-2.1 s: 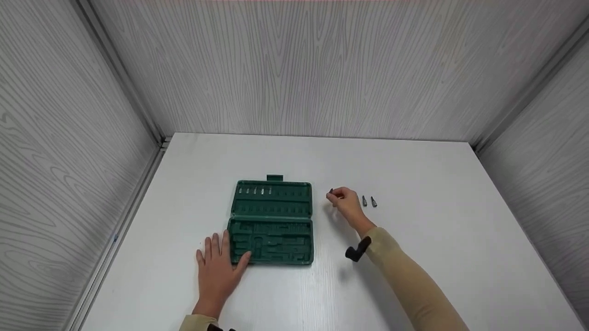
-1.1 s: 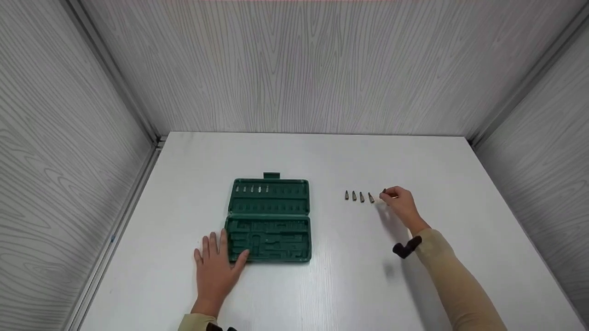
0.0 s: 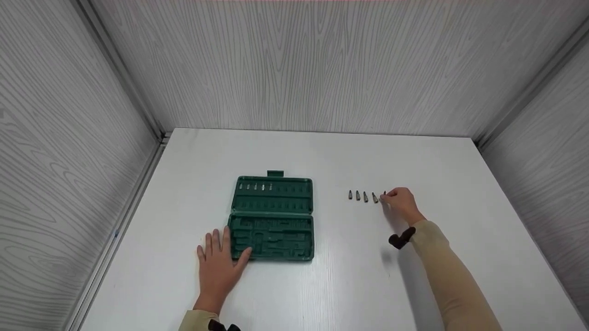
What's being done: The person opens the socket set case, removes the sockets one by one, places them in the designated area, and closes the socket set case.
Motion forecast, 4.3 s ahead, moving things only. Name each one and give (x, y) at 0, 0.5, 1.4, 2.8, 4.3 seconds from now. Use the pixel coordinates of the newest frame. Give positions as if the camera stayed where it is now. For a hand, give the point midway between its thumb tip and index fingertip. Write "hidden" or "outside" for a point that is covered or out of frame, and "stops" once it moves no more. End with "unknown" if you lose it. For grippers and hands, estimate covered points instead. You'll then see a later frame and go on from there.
right hand: (380, 194) (380, 193) (364, 184) (276, 182) unknown

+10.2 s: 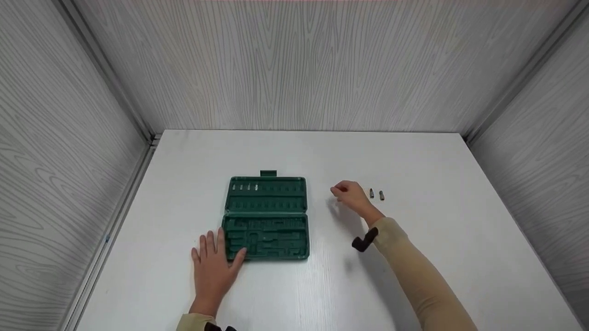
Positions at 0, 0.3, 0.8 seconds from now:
right hand: (328, 186) (307, 186) unknown

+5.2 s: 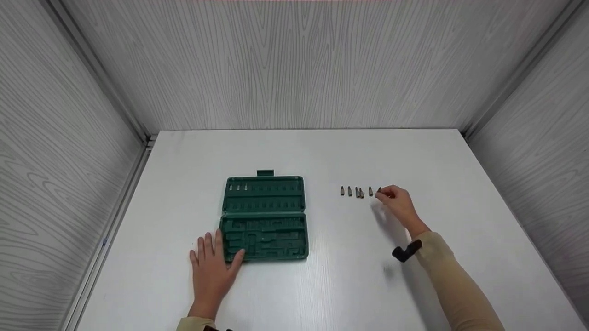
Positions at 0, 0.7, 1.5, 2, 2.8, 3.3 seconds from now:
right hand: (372, 189) (386, 190) (387, 189) (384, 186) (328, 192) (294, 190)

